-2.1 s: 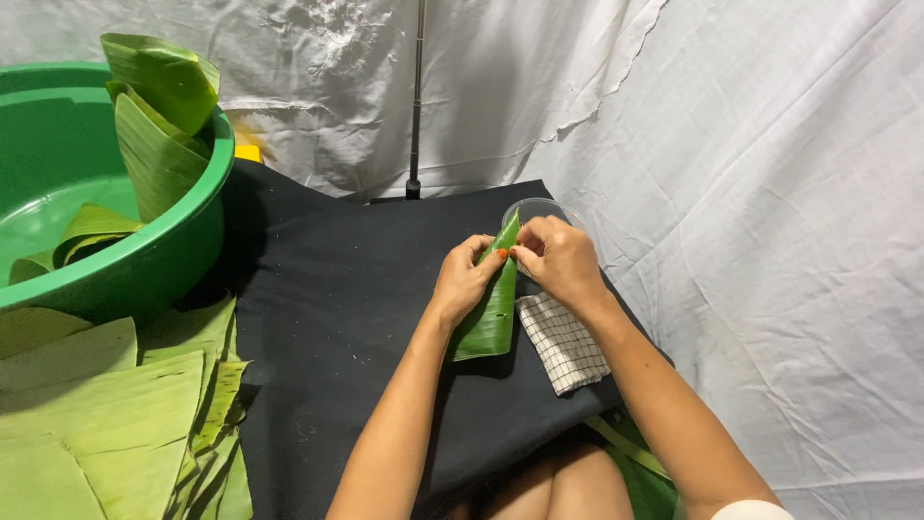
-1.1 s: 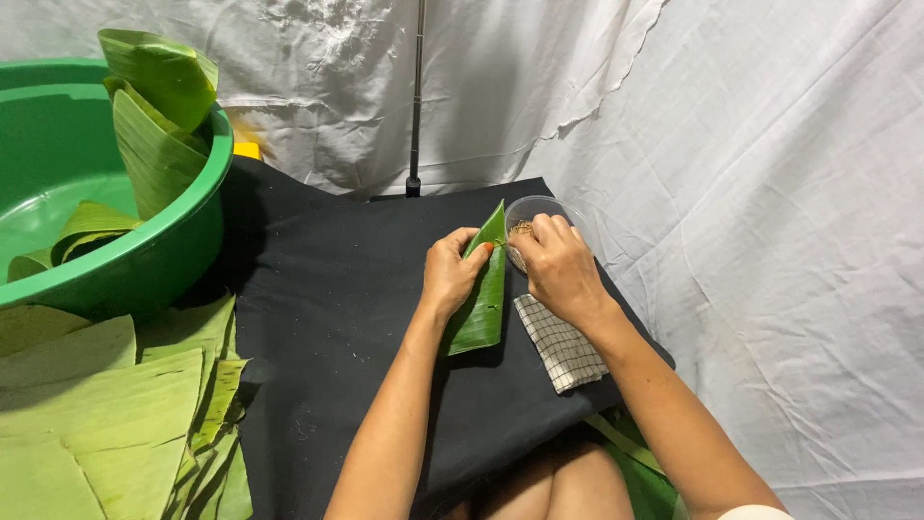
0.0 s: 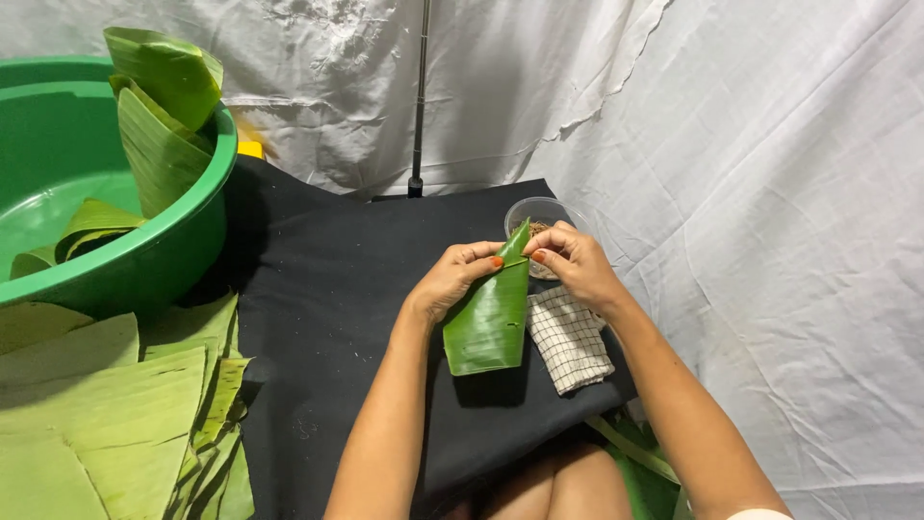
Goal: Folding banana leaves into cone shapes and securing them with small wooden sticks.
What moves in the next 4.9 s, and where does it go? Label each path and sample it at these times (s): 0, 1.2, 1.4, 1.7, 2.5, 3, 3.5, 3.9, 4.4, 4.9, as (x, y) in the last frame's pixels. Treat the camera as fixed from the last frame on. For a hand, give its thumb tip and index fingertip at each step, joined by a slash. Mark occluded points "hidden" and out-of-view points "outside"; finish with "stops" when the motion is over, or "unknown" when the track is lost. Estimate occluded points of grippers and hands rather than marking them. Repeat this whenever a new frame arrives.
banana leaf cone: (488, 313) (502, 312) (501, 315) (501, 317) (492, 321) (495, 263) (476, 233) (465, 230) (420, 254) (353, 275)
left hand: (499, 261)/(512, 249) (505, 272)/(519, 251) (507, 273)/(522, 251) (508, 273)/(524, 250) (512, 273)/(523, 249) (468, 253)/(461, 231) (442, 211)/(432, 209) (442, 224)/(433, 212) (391, 237)/(345, 216) (418, 318)/(364, 259)
right hand: (533, 256)/(525, 253) (528, 261)/(523, 260) (527, 260)/(530, 250) (535, 260)/(543, 247) (521, 250)/(527, 233) (564, 224)/(565, 222) (535, 248)/(540, 225) (537, 249)/(537, 240) (471, 298)/(479, 266) (391, 354)/(400, 312)

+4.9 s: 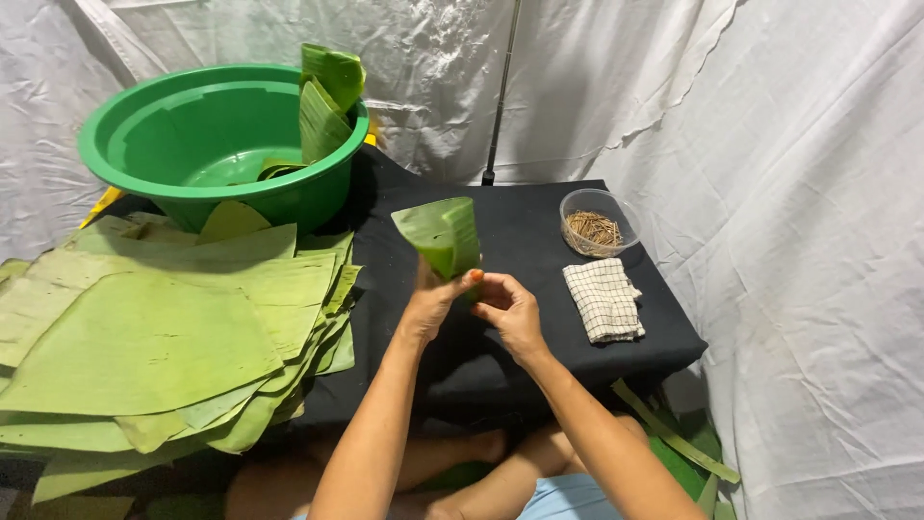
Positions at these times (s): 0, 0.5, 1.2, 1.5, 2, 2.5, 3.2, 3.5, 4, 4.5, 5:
banana leaf cone: (445, 243) (482, 266) (490, 274) (500, 276) (482, 268) (486, 268) (483, 255) (469, 249) (401, 212) (298, 154) (273, 143)
left hand: (492, 277)/(454, 231) (473, 301)/(461, 223) (464, 318)/(447, 266) (442, 311)/(447, 276) (423, 299)/(430, 265) (412, 299)/(420, 270) (404, 274)/(407, 266) (390, 269)/(389, 257) (315, 237)/(305, 223) (223, 154)/(222, 151) (214, 122)/(219, 132)
right hand: (467, 310)/(476, 277) (520, 265)/(514, 250) (524, 278)/(525, 268) (528, 266)/(532, 254) (520, 267)/(510, 245) (515, 243)/(516, 212) (518, 237)/(519, 218) (506, 244)/(497, 229) (438, 214)/(430, 184) (332, 171)/(322, 126) (308, 157)/(296, 120)

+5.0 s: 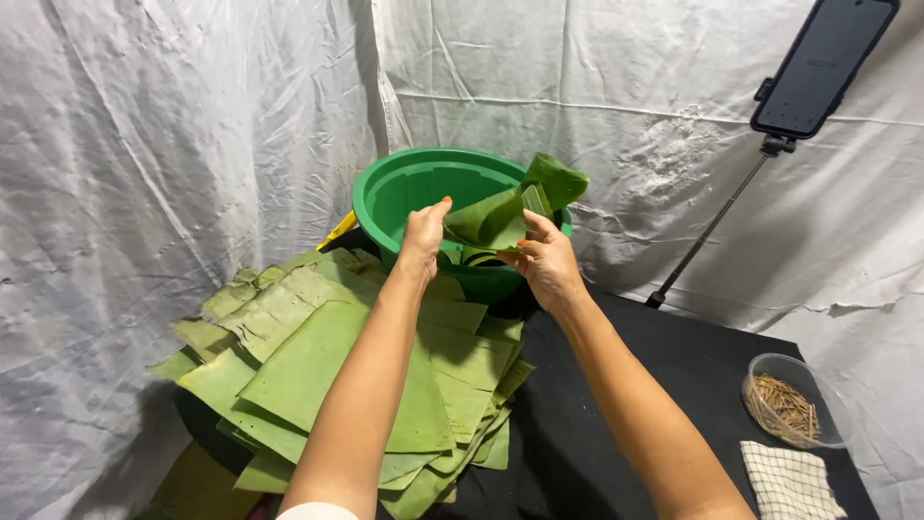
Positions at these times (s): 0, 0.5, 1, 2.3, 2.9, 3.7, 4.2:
banana leaf cone: (489, 222) (475, 240) (479, 245) (525, 235) (485, 233) stops
flat banana leaf piece: (326, 373) (326, 373) (326, 373) (326, 373) (326, 373) (369, 378) (371, 402)
left hand: (454, 197)/(448, 201) (482, 220)/(473, 204) (457, 221)/(467, 211) (514, 196)/(501, 204) (445, 228)/(443, 222) (339, 363)/(310, 332) (309, 365)/(313, 337)
right hand: (521, 247)/(521, 211) (499, 246)/(490, 221) (495, 266)/(507, 241) (567, 232)/(571, 226) (521, 290)/(536, 258) (423, 407)/(433, 354) (447, 430)/(444, 400)

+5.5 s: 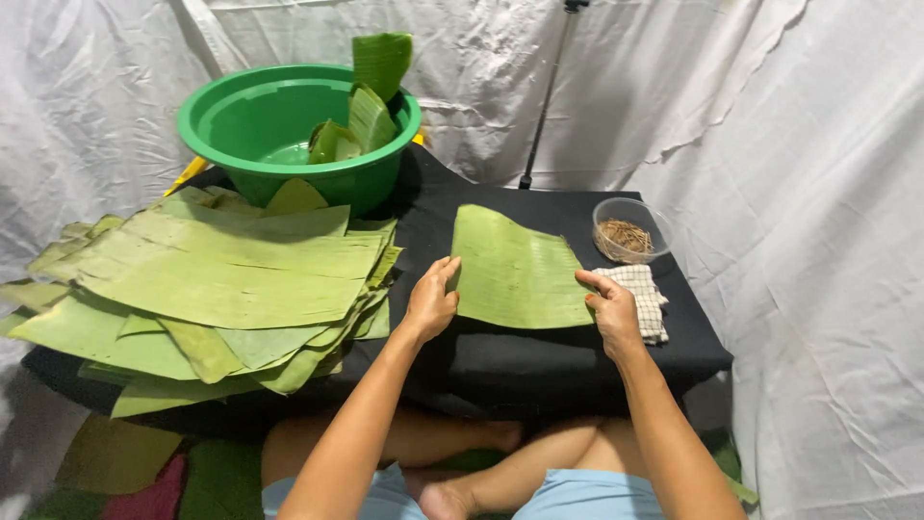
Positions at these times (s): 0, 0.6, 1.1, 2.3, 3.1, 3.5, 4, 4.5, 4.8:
white checkered cloth: (635, 300) (635, 300) (619, 283) (479, 255) (575, 289) (513, 302) (621, 290) (662, 306) (662, 306)
left hand: (455, 297)/(459, 259) (464, 294)/(459, 272) (454, 304)/(461, 274) (453, 295)/(462, 278) (452, 297)/(463, 279) (452, 295)/(461, 278) (455, 293)/(455, 272) (452, 294)/(461, 255) (445, 273)/(462, 258)
right hand: (589, 302)/(579, 273) (585, 306)/(571, 287) (626, 303)/(621, 280) (495, 276)/(480, 262) (606, 298)/(576, 300) (544, 313)/(513, 319) (640, 312)/(624, 307) (577, 287)/(576, 260) (593, 259)/(589, 244)

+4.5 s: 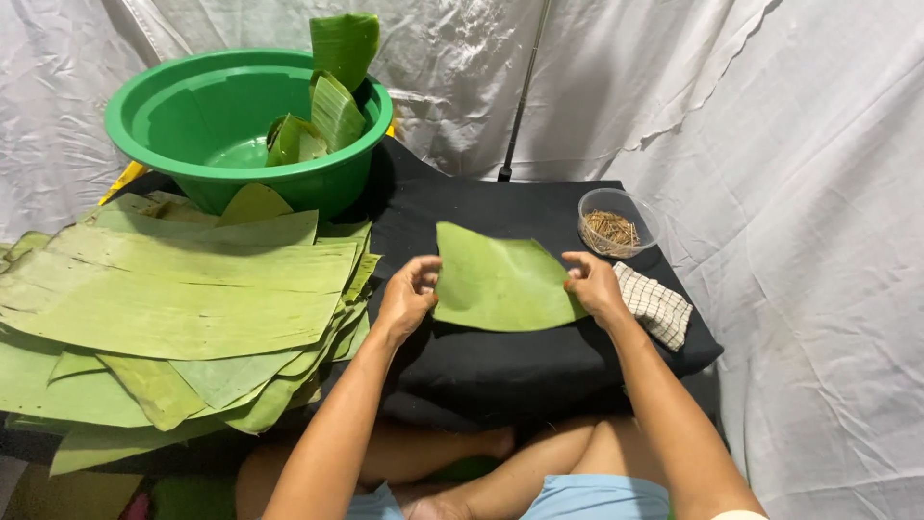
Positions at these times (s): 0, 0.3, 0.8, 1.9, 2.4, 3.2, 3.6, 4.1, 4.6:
flat banana leaf piece: (500, 283) (511, 272) (502, 308) (498, 311) (494, 310) (497, 309) (497, 309) (486, 300) (512, 302)
white checkered cloth: (653, 305) (653, 305) (670, 313) (542, 275) (532, 288) (503, 294) (503, 294) (520, 277) (471, 275)
left hand: (436, 303)/(444, 260) (428, 281)/(446, 265) (439, 296)/(447, 286) (440, 301)/(450, 282) (439, 301)/(447, 281) (439, 295)/(448, 272) (448, 287)/(444, 271) (532, 317)/(531, 279) (480, 309)/(477, 280)
right hand: (566, 287)/(563, 258) (583, 259)/(579, 244) (606, 308)/(590, 279) (523, 283)/(521, 266) (525, 305)/(514, 286) (563, 280)/(561, 253) (552, 288)/(562, 268) (563, 278)/(561, 264) (566, 276)/(562, 261)

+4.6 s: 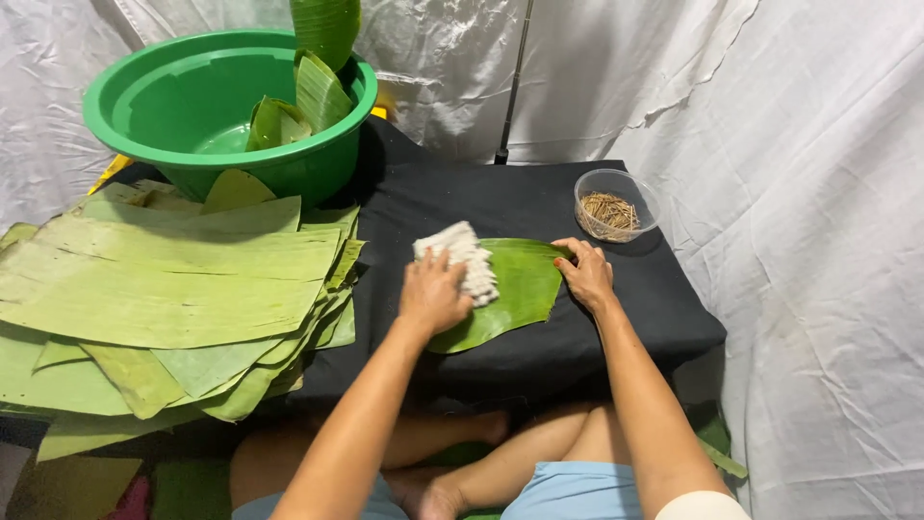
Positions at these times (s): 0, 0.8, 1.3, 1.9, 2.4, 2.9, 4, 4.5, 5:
flat banana leaf piece: (502, 289) (482, 282) (493, 288) (485, 288) (486, 291) (480, 290) (483, 258) (488, 259) (483, 278)
white checkered cloth: (458, 261) (491, 285) (442, 288) (493, 284) (493, 284) (548, 279) (595, 284) stops
left hand: (465, 297)/(464, 267) (489, 321)/(493, 293) (443, 326)/(444, 294) (450, 286)/(449, 263) (428, 283)/(435, 263) (423, 281)/(431, 260) (410, 255)/(393, 208) (412, 264)/(425, 256) (426, 285)/(438, 257)
right hand: (557, 262)/(553, 246) (556, 262)/(553, 247) (556, 262)/(553, 247) (557, 262)/(555, 247) (549, 252)/(554, 231) (556, 289)/(553, 255) (594, 212)/(584, 204) (585, 277)/(578, 279) (557, 284)/(555, 256)

